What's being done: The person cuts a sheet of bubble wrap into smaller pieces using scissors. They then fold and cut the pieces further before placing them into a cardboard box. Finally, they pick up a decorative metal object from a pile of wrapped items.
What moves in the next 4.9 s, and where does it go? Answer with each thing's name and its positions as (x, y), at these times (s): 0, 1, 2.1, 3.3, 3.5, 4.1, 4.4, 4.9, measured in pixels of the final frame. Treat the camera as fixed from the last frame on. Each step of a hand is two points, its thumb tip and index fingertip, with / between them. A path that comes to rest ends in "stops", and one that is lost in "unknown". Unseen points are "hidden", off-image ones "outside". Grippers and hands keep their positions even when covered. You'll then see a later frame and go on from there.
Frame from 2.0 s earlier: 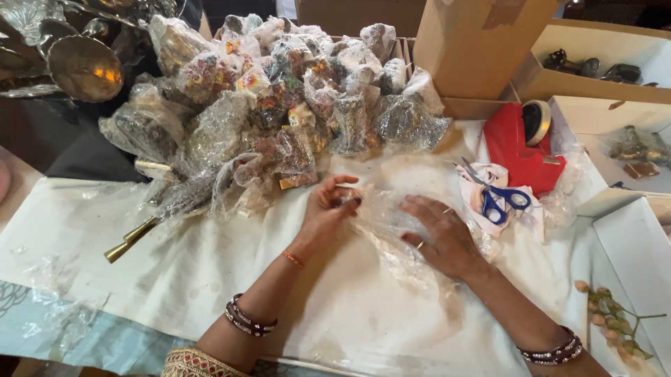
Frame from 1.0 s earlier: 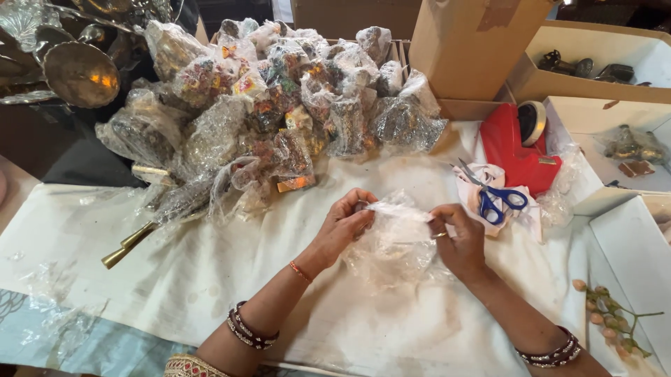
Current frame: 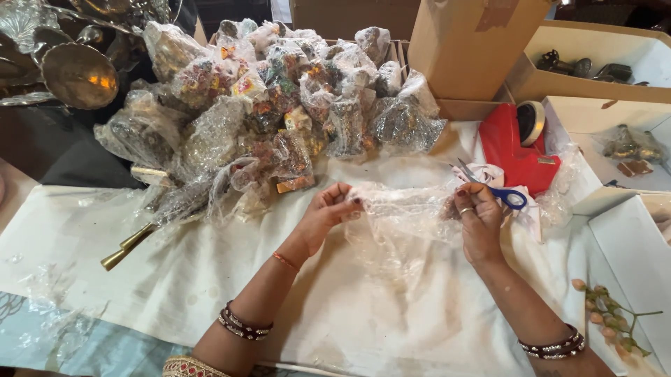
clear bubble wrap sheet: (401, 225) (386, 224) (402, 204) (394, 208) (392, 202) (390, 206) (390, 209) (384, 232)
left hand: (358, 202)/(357, 196) (353, 194)/(354, 195) (343, 190)/(344, 191) (339, 211)/(339, 179) (328, 194)/(325, 170) (403, 260)/(394, 248) (393, 258)/(392, 257) (394, 244)/(398, 241)
right hand: (459, 192)/(458, 194) (441, 199)/(437, 199) (483, 180)/(460, 177) (457, 190)/(460, 192) (461, 188)/(463, 190) (441, 201)/(437, 196) (444, 201)/(444, 197) (413, 230)/(417, 210)

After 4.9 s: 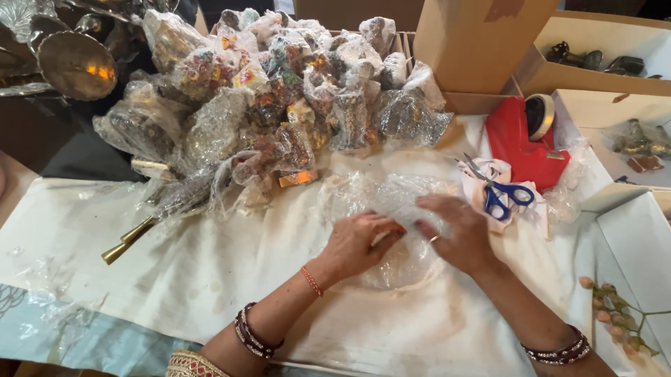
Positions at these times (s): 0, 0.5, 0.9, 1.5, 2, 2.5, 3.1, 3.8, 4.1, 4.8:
clear bubble wrap sheet: (388, 225) (378, 220) (380, 217) (377, 215) (383, 216) (388, 210) (383, 213) (392, 253) (389, 248) (385, 239)
left hand: (398, 238)/(402, 235) (362, 247)/(353, 188) (329, 193)/(314, 189) (316, 175)/(306, 164) (334, 177)/(333, 164) (370, 235)/(346, 191) (369, 221)/(352, 207) (382, 235)/(371, 190) (356, 213)/(350, 192) (388, 243)/(382, 200)
right hand: (417, 223)/(421, 202) (400, 268)/(393, 209) (410, 235)/(407, 208) (406, 242)/(409, 205) (408, 241)/(411, 203) (447, 192)/(450, 185) (420, 235)/(414, 219) (419, 223)/(421, 200) (434, 208)/(437, 188) (503, 188)/(503, 180)

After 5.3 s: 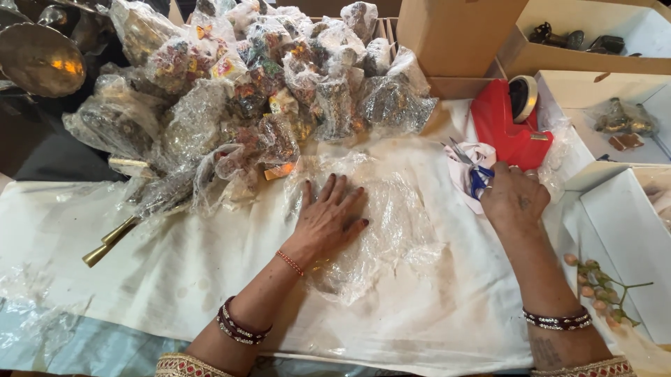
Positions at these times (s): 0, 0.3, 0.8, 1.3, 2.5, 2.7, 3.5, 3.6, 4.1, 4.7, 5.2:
clear bubble wrap sheet: (369, 228) (369, 228) (366, 230) (371, 248) (365, 283) (365, 279) (362, 276) (362, 276) (362, 273) (363, 272) (371, 256)
blue-handled scissors: (477, 172) (476, 171) (483, 167) (438, 172) (386, 216) (390, 206) (387, 209) (387, 211) (383, 216) (383, 212) (402, 197)
left hand: (365, 223)/(360, 187) (369, 228)/(370, 198) (369, 230)/(369, 206) (383, 233)/(381, 222) (353, 217)/(364, 203) (338, 214)/(339, 204) (342, 194)/(343, 189) (336, 185)/(338, 185) (342, 189)/(342, 184) (320, 171)/(323, 165) (288, 180)/(298, 176)
right hand: (492, 185)/(500, 175) (486, 189)/(496, 169) (482, 186)/(506, 160) (426, 191)/(438, 163) (392, 240)/(388, 206) (393, 229)/(396, 194) (397, 232)/(395, 199) (400, 233)/(395, 203) (399, 239)/(394, 207) (396, 235)/(393, 209) (409, 222)/(415, 194)

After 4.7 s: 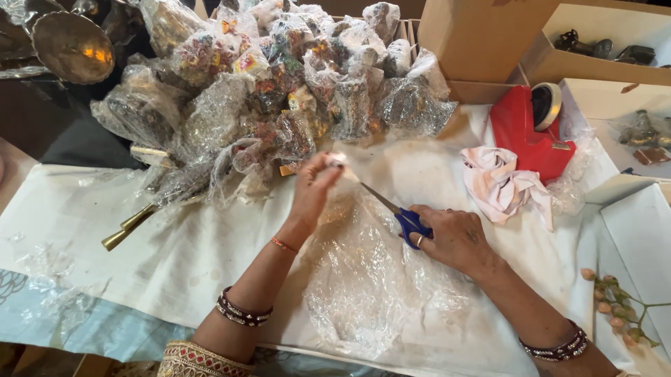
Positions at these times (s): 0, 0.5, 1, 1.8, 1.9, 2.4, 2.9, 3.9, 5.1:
clear bubble wrap sheet: (377, 272) (386, 257) (385, 261) (374, 224) (377, 221) (397, 221) (408, 210) (399, 186) (400, 183)
blue-handled scissors: (401, 214) (421, 199) (400, 211) (401, 240) (389, 232) (443, 189) (444, 178) (402, 232) (397, 234)
left hand: (340, 169)/(343, 163) (307, 176)/(316, 172) (343, 188)/(338, 184) (321, 166)/(317, 167) (324, 165)/(321, 166) (334, 190)/(344, 187) (346, 214)/(358, 186) (353, 197)/(336, 155) (355, 197)/(336, 151)
right hand: (412, 237)/(410, 212) (426, 226)/(434, 198) (410, 235)/(410, 204) (399, 255)/(400, 222) (402, 251)/(395, 220) (428, 209)/(441, 178) (451, 204)/(459, 174) (413, 241)/(405, 256) (408, 244)/(398, 257)

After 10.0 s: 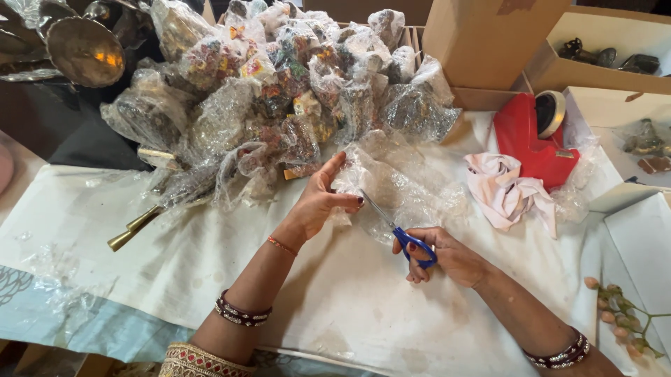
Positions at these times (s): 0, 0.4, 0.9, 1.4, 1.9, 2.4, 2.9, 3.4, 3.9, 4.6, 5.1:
clear bubble wrap sheet: (401, 186) (397, 185) (408, 189) (408, 191) (409, 191) (407, 187) (410, 191) (408, 191) (412, 197) (416, 200) (420, 209)
blue-handled scissors: (398, 231) (399, 240) (402, 229) (407, 222) (410, 219) (404, 229) (406, 224) (403, 225) (408, 222) (407, 226) (408, 220)
left hand: (358, 199)/(345, 153) (351, 195)/(337, 150) (373, 216)/(360, 161) (376, 216)/(360, 157) (381, 204)/(364, 161) (363, 191)/(360, 162) (374, 200)/(364, 158) (374, 200)/(360, 156) (384, 217)/(367, 163) (383, 226)/(380, 168) (387, 234)/(388, 180)
right hand: (407, 246)/(399, 255) (412, 250)/(400, 262) (412, 238)/(400, 253) (419, 229)/(401, 243) (423, 227)/(405, 241) (414, 242)/(401, 251) (418, 235)/(403, 247) (411, 239)/(400, 247) (421, 232)/(403, 243) (417, 240)/(402, 246) (416, 234)/(404, 242)

